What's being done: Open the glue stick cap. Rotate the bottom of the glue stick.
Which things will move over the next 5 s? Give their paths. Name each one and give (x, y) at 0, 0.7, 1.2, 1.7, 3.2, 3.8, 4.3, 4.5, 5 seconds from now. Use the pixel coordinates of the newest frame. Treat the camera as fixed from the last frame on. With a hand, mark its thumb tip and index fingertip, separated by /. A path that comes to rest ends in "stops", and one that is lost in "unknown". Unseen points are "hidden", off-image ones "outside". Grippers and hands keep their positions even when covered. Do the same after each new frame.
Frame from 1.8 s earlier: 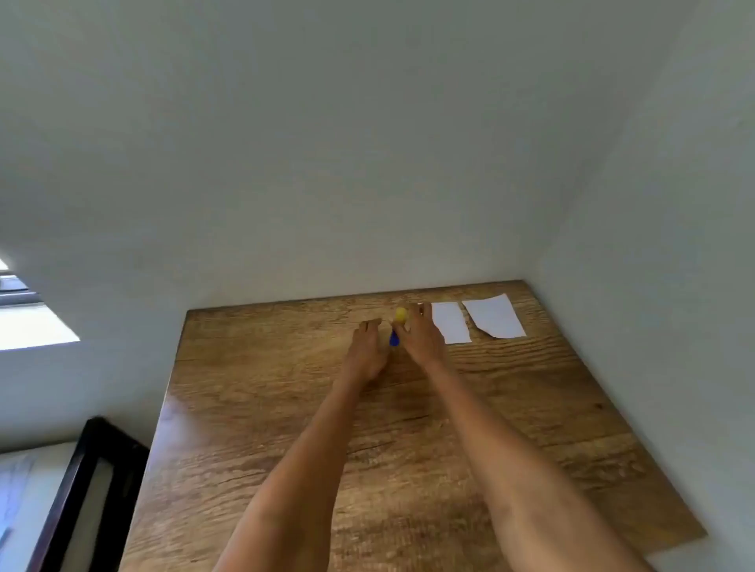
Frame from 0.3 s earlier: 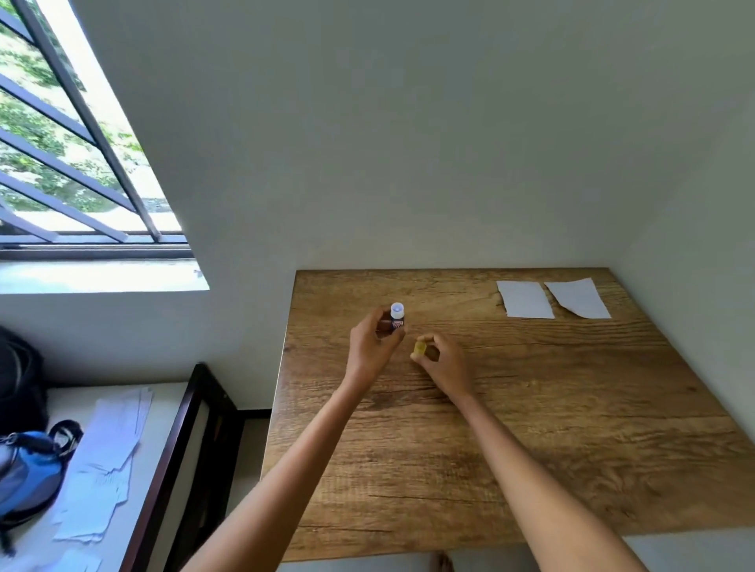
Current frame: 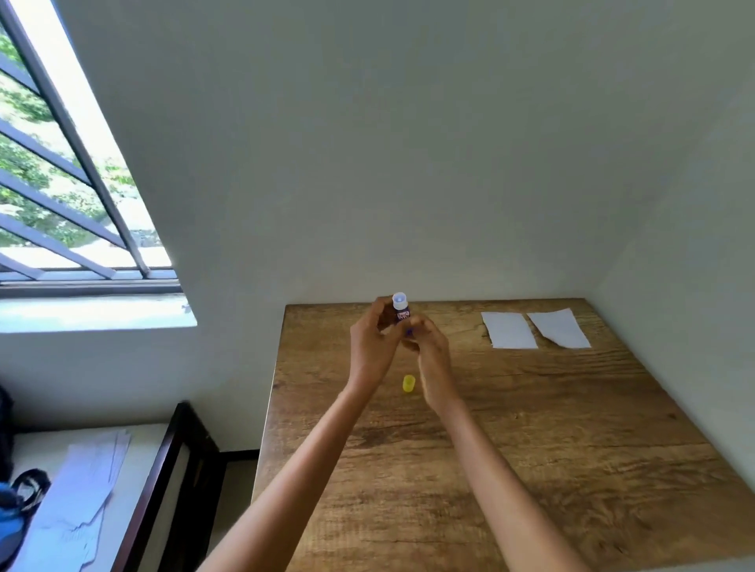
blue glue stick: (402, 313) (449, 253) (467, 230) (481, 235) (458, 229) (459, 229) (454, 227) stops
left hand: (408, 321)/(402, 306) (455, 257)/(454, 242) (473, 235)/(473, 220) (483, 239)/(488, 224) (464, 232)/(468, 219) (464, 234)/(464, 218) (464, 231)/(465, 217) (465, 232)/(464, 218) (460, 234)/(458, 217)
right hand: (413, 320)/(397, 320) (454, 257)/(436, 251) (473, 241)/(453, 234) (480, 237)/(463, 240) (465, 231)/(444, 229) (464, 229)/(448, 234) (462, 234)/(442, 228) (462, 229)/(437, 236) (464, 235)/(440, 229)

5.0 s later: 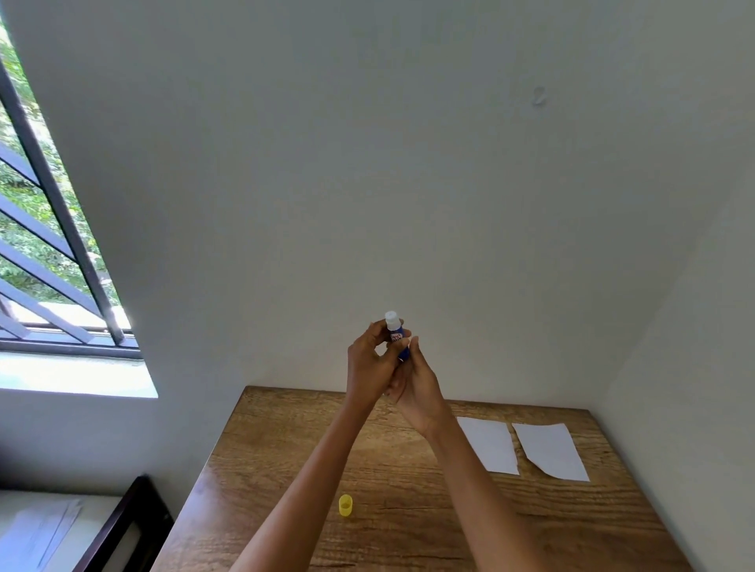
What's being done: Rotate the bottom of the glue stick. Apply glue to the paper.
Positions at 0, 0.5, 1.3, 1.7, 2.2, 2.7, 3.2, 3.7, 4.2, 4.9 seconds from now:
blue glue stick: (398, 335) (495, 391) (508, 423) (381, 437) (299, 561) (250, 526) (227, 534) (253, 521) (296, 496) (302, 499)
flat white paper square: (490, 445) (490, 445) (475, 428) (303, 482) outside outside outside outside outside outside
left hand: (404, 338)/(403, 319) (430, 408)/(429, 400) (450, 437)/(442, 422) (309, 488)/(316, 461) outside/(234, 564) outside/(236, 571) outside/(233, 570) outside outside outside/(228, 569)
right hand: (411, 339)/(385, 330) (501, 403)/(488, 397) (518, 432)/(502, 426) (397, 443)/(375, 443) (317, 561)/(311, 566) (253, 517)/(261, 512) (222, 531)/(231, 523) (248, 517)/(257, 510) (293, 491)/(302, 484) (303, 489)/(308, 491)

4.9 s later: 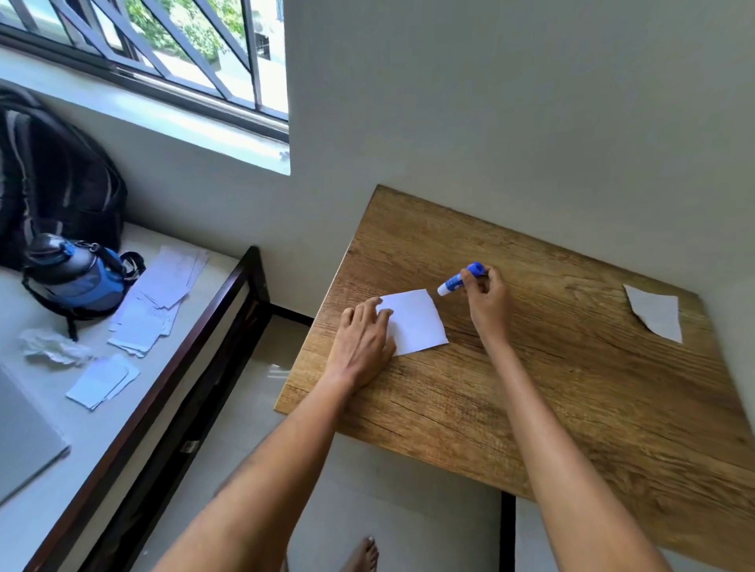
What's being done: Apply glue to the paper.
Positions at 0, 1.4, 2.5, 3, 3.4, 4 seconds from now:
blue glue stick: (461, 278) (478, 276) (486, 318) (504, 292) (475, 283) (447, 274)
flat white paper square: (410, 322) (439, 305) (439, 306) (441, 306) (413, 301) (413, 303)
left hand: (387, 333)/(386, 311) (451, 325)/(450, 298) (447, 324)/(449, 300) (437, 337)/(445, 318) (436, 323)/(435, 299) (425, 325)/(427, 297)
right hand: (464, 271)/(467, 274) (479, 271)/(486, 269) (484, 311)/(493, 310) (510, 285)/(511, 293) (474, 277)/(479, 280) (443, 268)/(453, 267)

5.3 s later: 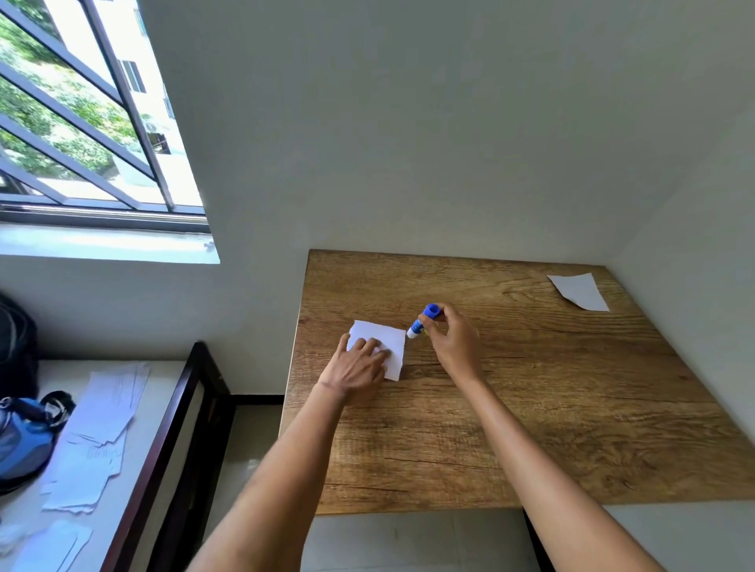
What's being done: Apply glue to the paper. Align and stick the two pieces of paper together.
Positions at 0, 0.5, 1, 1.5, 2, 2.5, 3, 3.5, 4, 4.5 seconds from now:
blue glue stick: (423, 320) (403, 311) (404, 325) (410, 349) (436, 306) (449, 275) (434, 266) stops
left hand: (384, 363)/(388, 348) (376, 362)/(382, 341) (377, 360)/(382, 343) (378, 360)/(383, 343) (388, 345)/(385, 340) (434, 281)/(445, 271) (425, 272)/(429, 261) (435, 269)/(438, 268) (552, 290)/(543, 281) (561, 290)/(544, 279)
right hand: (422, 315)/(428, 313) (400, 307)/(407, 303) (399, 319)/(409, 312) (405, 342)/(416, 336) (437, 313)/(446, 316) (439, 282)/(445, 275) (427, 272)/(430, 273) (458, 277)/(470, 266) (594, 293)/(598, 284) (593, 280)/(591, 287)

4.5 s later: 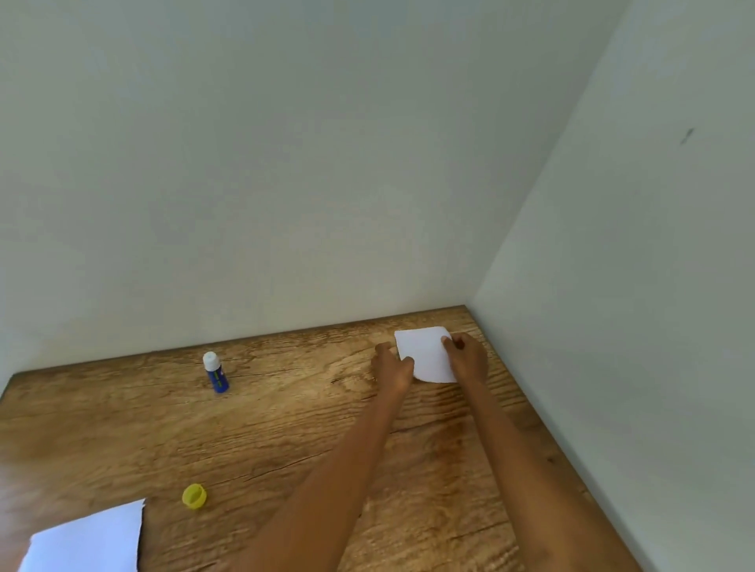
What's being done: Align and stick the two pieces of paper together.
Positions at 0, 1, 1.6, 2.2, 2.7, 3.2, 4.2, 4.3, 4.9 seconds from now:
flat white paper square: (85, 547) (85, 547) (85, 547) (85, 547) hidden hidden outside outside outside
curled white paper square: (426, 354) (172, 501) (102, 535) (107, 550) (97, 558) (103, 555) (122, 518) (109, 524) (95, 541)
left hand: (405, 364)/(389, 345) (52, 570)/(78, 545) outside outside outside outside outside outside outside
right hand: (446, 337)/(447, 342) (186, 495)/(185, 524) (118, 559)/(130, 547) outside/(138, 563) outside (116, 571)/outside (139, 546)/(146, 546) (129, 547)/(129, 554) (117, 548)/(127, 545)

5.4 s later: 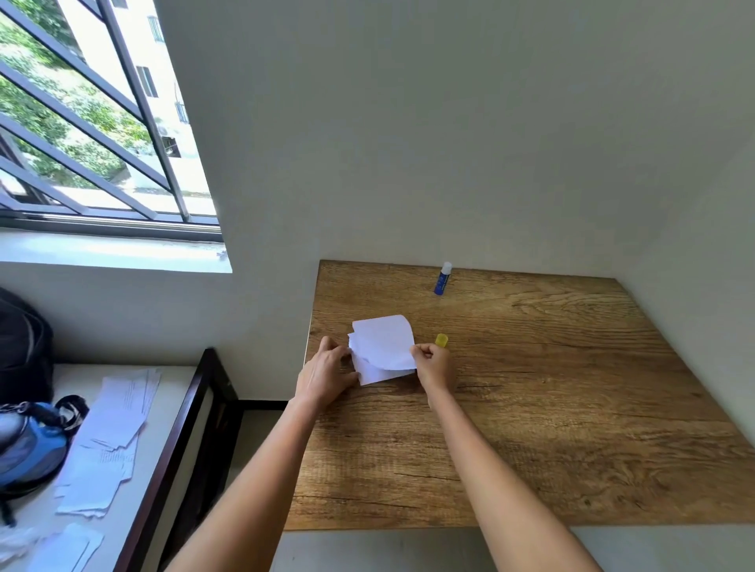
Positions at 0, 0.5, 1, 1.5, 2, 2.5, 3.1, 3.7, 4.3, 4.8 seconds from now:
left hand: (358, 373)/(349, 355) (357, 374)/(353, 351) (358, 374)/(352, 354) (352, 370)/(357, 354) (352, 351)/(350, 341) (358, 370)/(349, 336) (362, 379)/(348, 331) stops
right hand: (412, 348)/(410, 352) (409, 348)/(407, 352) (408, 350)/(406, 355) (409, 350)/(406, 354) (410, 350)/(408, 355) (409, 352)/(407, 355) (407, 345)/(414, 342) (384, 345)/(379, 327) (396, 329)/(409, 335) (408, 364)/(428, 368)

